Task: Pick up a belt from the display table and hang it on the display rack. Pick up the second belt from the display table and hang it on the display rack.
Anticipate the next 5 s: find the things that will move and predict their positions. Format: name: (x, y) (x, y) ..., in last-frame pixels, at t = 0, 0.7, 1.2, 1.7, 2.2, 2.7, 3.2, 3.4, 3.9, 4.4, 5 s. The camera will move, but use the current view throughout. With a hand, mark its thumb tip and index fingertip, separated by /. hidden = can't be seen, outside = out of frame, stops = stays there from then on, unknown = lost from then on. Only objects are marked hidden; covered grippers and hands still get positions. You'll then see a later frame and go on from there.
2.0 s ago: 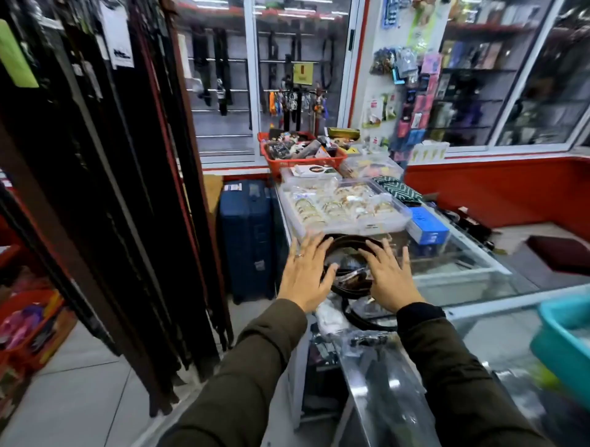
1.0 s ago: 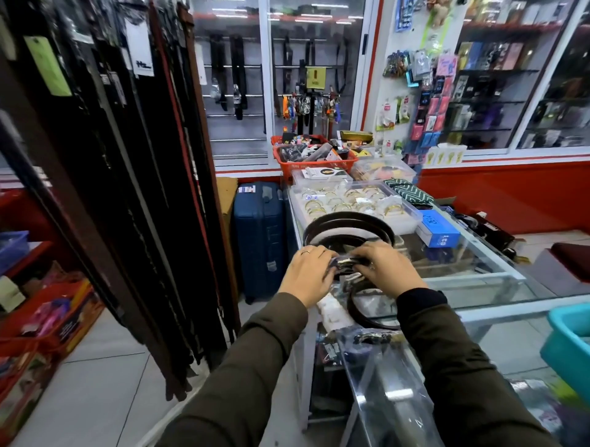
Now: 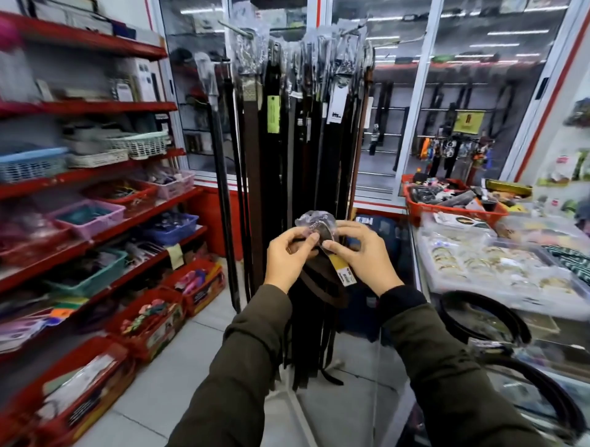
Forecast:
dark leather belt with yellow tag: (323, 263) (265, 221) (229, 148) (231, 144) (242, 158) (244, 196) stops
dark leather belt with yellow tag: (530, 392) (530, 392) (530, 392) (530, 392) (530, 392) (530, 392) (530, 392) (530, 392) (532, 403) (460, 369) (360, 316)
left hand: (314, 237)/(313, 235) (251, 146)/(251, 138) (203, 41)/(207, 40) (208, 30)/(210, 30) (223, 66)/(223, 59) (305, 174)/(302, 149) (401, 284)/(400, 258) (446, 341)/(446, 308) (498, 427)/(503, 401) (435, 362)/(451, 345) (353, 288)/(352, 283)
right hand: (325, 244)/(327, 231) (263, 148)/(269, 138) (220, 44)/(227, 40) (224, 33)/(229, 29) (252, 68)/(245, 61) (332, 159)/(337, 133) (428, 280)/(432, 255) (480, 345)/(469, 324) (520, 437)/(518, 429) (453, 386)/(456, 384) (356, 298)/(362, 294)

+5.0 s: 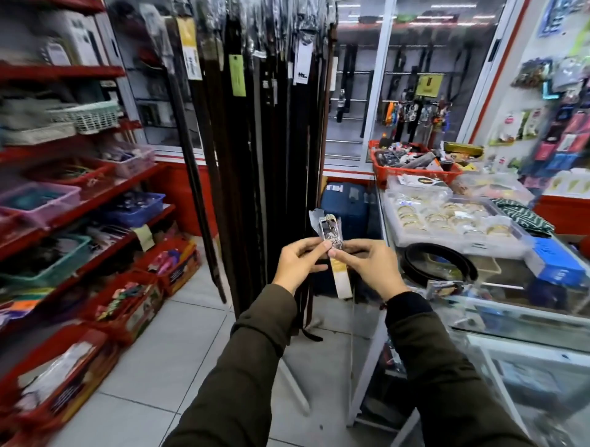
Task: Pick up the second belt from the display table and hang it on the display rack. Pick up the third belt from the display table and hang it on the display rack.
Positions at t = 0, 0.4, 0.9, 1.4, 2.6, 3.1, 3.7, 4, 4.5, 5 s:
dark leather belt with yellow tag: (334, 263) (300, 256) (245, 160) (193, 95) (204, 92) stops
black belt with wrapped buckle: (439, 266) (439, 266) (439, 266) (439, 266) (439, 266) (439, 266) (440, 261) (436, 267) (387, 255) (343, 242)
left hand: (327, 244)/(326, 241) (296, 205)/(295, 195) (233, 87)/(230, 77) outside (286, 160)/(276, 132) (365, 224)/(359, 201) (436, 292)/(431, 272) (415, 279)/(416, 269) (366, 242)/(360, 222) (334, 222)/(330, 215)
right hand: (330, 252)/(335, 249) (308, 212)/(308, 206) (248, 88)/(247, 83) outside (299, 164)/(310, 138) (391, 235)/(397, 214) (460, 293)/(450, 283) (436, 293)/(437, 287) (381, 263)/(384, 263) (337, 230)/(337, 231)

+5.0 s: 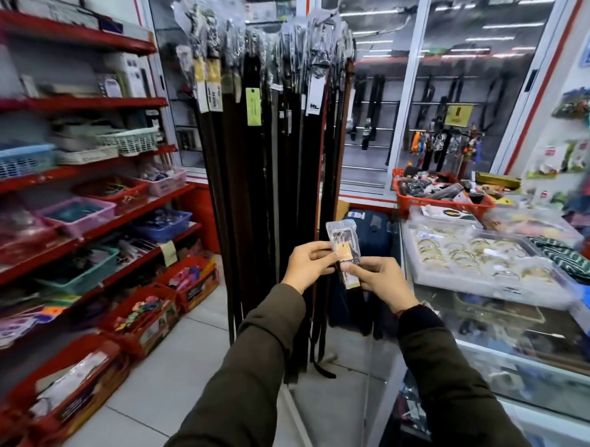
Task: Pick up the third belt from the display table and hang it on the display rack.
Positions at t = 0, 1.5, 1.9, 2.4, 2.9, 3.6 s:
black belt with wrapped buckle: (347, 277) (331, 148) (330, 152) (321, 169) stops
left hand: (340, 255)/(337, 246) (334, 43)/(329, 43) (326, 58)/(322, 58) (320, 95)/(318, 66) (302, 104)/(296, 71) (204, 96)/(197, 65)
right hand: (341, 264)/(342, 264) (350, 44)/(354, 44) (344, 62)/(347, 55) (325, 108)/(337, 74) (312, 110)/(329, 75) (214, 113)/(210, 75)

